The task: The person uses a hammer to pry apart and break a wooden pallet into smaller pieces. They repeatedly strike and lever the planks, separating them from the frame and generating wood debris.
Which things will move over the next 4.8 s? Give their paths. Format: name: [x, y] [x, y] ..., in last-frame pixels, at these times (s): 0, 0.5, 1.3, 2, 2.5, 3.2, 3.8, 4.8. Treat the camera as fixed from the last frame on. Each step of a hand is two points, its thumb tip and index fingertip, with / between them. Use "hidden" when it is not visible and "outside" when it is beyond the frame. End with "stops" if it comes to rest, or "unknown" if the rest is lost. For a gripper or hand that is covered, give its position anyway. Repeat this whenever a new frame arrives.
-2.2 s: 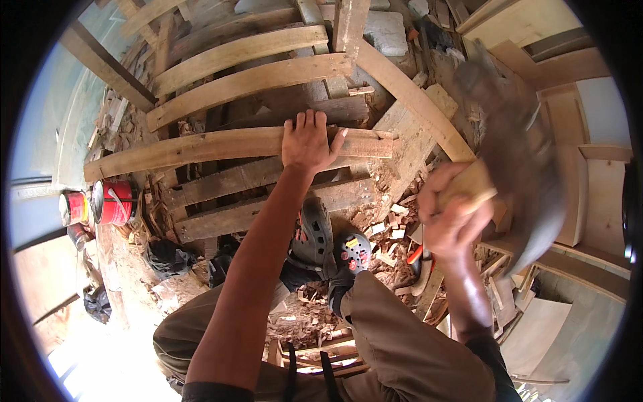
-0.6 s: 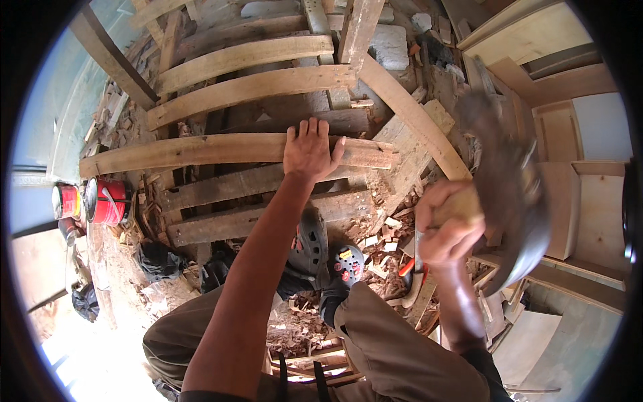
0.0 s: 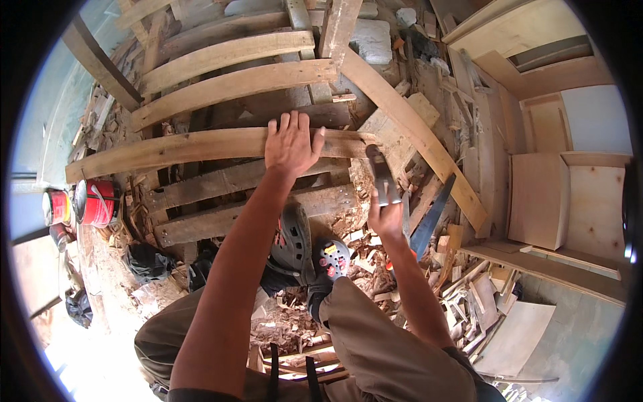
claw hammer with wooden handle: [384, 186] [383, 182] [400, 186] [381, 176] [401, 168] [435, 192] [426, 150] [436, 263]
long wooden plank with knot: [221, 145] [217, 145] [226, 141] [217, 134] [223, 136] [225, 140] [226, 143] [218, 96]
left hand: [322, 133]/[302, 126] [320, 131]/[303, 124] [318, 130]/[304, 122] [322, 126]/[308, 120] [324, 127]/[312, 122] [320, 126]/[307, 121] [316, 125]/[303, 119] [348, 88]/[311, 49]
right hand: [377, 196]/[381, 190] [367, 197]/[370, 198] [400, 195]/[391, 194] [380, 185]/[387, 188] [392, 179]/[399, 186] [401, 186]/[391, 187] [418, 156]/[401, 176] [429, 270]/[422, 281]

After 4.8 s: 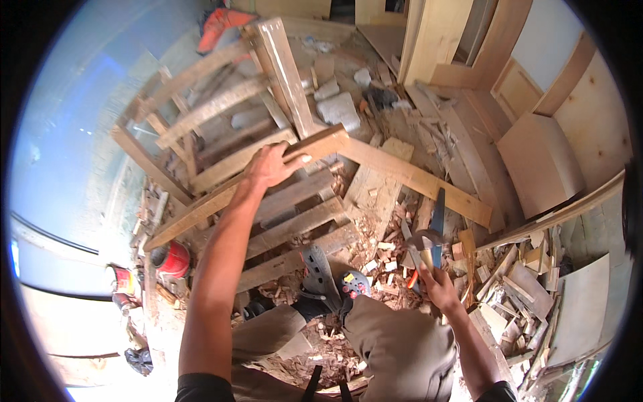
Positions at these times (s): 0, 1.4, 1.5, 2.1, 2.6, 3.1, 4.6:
claw hammer with wooden handle: [427, 257] hidden hidden outside [368, 274] [352, 289] [367, 290]
long wooden plank with knot: [241, 185] hidden hidden [277, 302] [254, 239] [266, 240] [300, 261]

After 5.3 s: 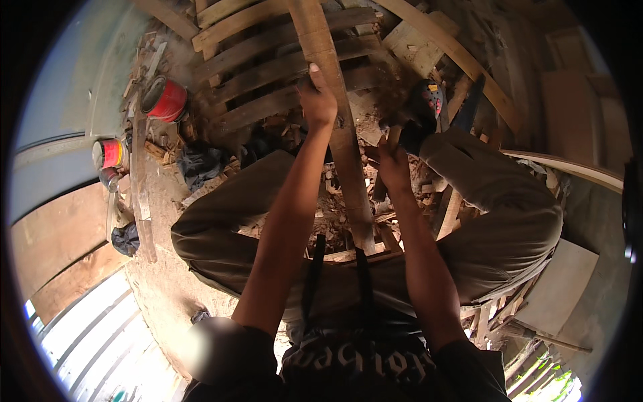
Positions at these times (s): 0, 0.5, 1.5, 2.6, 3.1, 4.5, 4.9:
claw hammer with wooden handle: [392, 139] [374, 145] [387, 150] [421, 62] [371, 73] [356, 77] [358, 68]
long wooden plank with knot: [338, 111] [337, 124] [358, 150] [360, 118] stops
left hand: [317, 64]/[323, 75] [325, 84]/[325, 94] [354, 154]/[352, 174] [312, 120]/[321, 122] [371, 103]/[353, 78] [360, 103]/[351, 88] [366, 91]/[355, 74]
right hand: [382, 138]/[374, 145] [365, 151]/[366, 157] [376, 151]/[384, 160] [397, 53]/[400, 61] [359, 73]/[364, 87] [382, 36]/[375, 74] [378, 19]/[371, 40]

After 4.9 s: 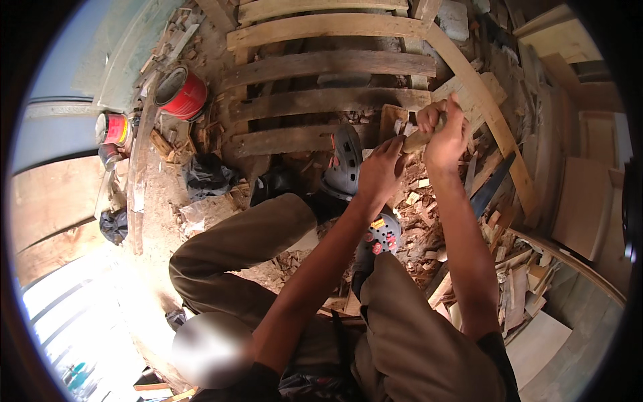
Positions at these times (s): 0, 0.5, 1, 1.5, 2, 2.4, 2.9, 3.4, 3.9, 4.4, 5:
claw hammer with wooden handle: [414, 142] [413, 146] [415, 146] [422, 150] [401, 149] [397, 147] [397, 147] [388, 139] [389, 112] [398, 112] [399, 112]
small wooden block: hidden hidden hidden hidden hidden hidden hidden [458, 206] [401, 169] [395, 154] [400, 156]
left hand: [407, 156]/[402, 134] [395, 165]/[392, 146] [388, 116]/[400, 121] [389, 135]/[416, 142] [373, 153]/[371, 141] [418, 190]/[416, 193] [383, 185]/[365, 168] [418, 129]/[405, 140] [414, 64]/[403, 75] [429, 57]/[410, 73] [423, 79]/[418, 81]
right hand: [455, 95]/[438, 114] [452, 124]/[442, 154] [447, 118]/[436, 150] [428, 172]/[426, 175] [441, 202]/[439, 205] [474, 239]/[482, 236] [487, 255]/[500, 250] [451, 216]/[467, 202] [396, 188]/[415, 162] [388, 169]/[409, 141] [446, 50]/[432, 52]

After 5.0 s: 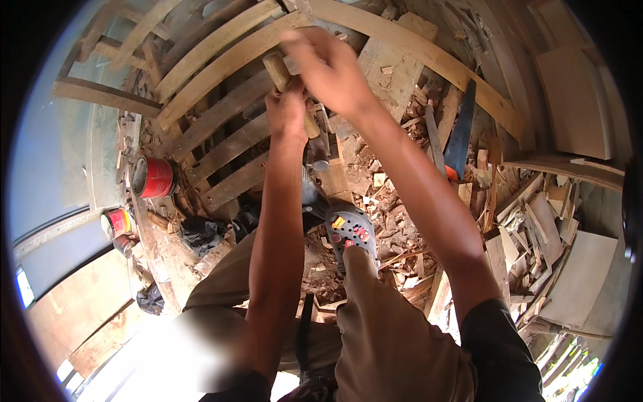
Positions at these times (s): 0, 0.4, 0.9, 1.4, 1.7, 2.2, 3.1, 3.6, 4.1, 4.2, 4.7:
claw hammer with wooden handle: [303, 116] [282, 131] [368, 202] [373, 224] [377, 196] [332, 87] [314, 72] [317, 71] [359, 84] [362, 82] [487, 108]
left hand: [305, 74]/[303, 77] [318, 99]/[306, 87] [331, 206]/[318, 185] [322, 164]/[340, 168] [288, 124]/[285, 118] [356, 114]/[338, 101] [315, 64]/[323, 74] [308, 64]/[317, 83] [328, 115]/[319, 118] [340, 118]/[319, 115] [354, 127]/[321, 115]
right hand: [283, 42]/[290, 45] [257, 110]/[272, 105] [387, 205]/[394, 220] [387, 240]/[408, 248] [405, 165]/[412, 198] [290, 9]/[299, 23] [296, 35]/[309, 36] [300, 40]/[318, 26] [331, 27]/[336, 31] [332, 24]/[338, 20] outside

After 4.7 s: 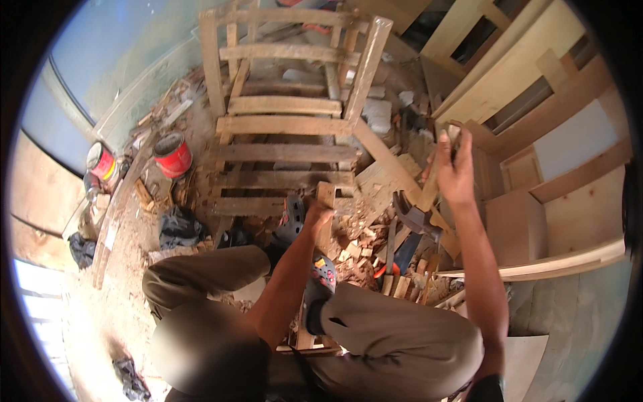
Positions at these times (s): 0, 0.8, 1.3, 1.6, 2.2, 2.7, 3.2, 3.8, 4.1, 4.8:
claw hammer with wooden handle: [430, 191] [428, 200] [433, 194] [433, 159] [449, 22] [400, 10] [386, 21] [402, 15] [365, 41] [471, 143]
long wooden plank with knot: [320, 246] [313, 243] [320, 209] [328, 196] [327, 225] [317, 166] [320, 151] [334, 198] [305, 204] [294, 217]
left hand: [338, 213]/[317, 197] [327, 169]/[315, 169] [341, 91]/[319, 95] [345, 79]/[329, 80] [367, 63]/[347, 63] [370, 69]/[350, 72] [371, 70]/[353, 72] [366, 122]/[357, 133] [324, 122]/[313, 139] [302, 111]/[293, 130]
right hand: [442, 135]/[445, 125] [443, 145]/[441, 154] [452, 136]/[448, 142] [472, 100]/[465, 109] outside outside outside/[354, 1] outside outside/[366, 2] [540, 38]/[510, 72]

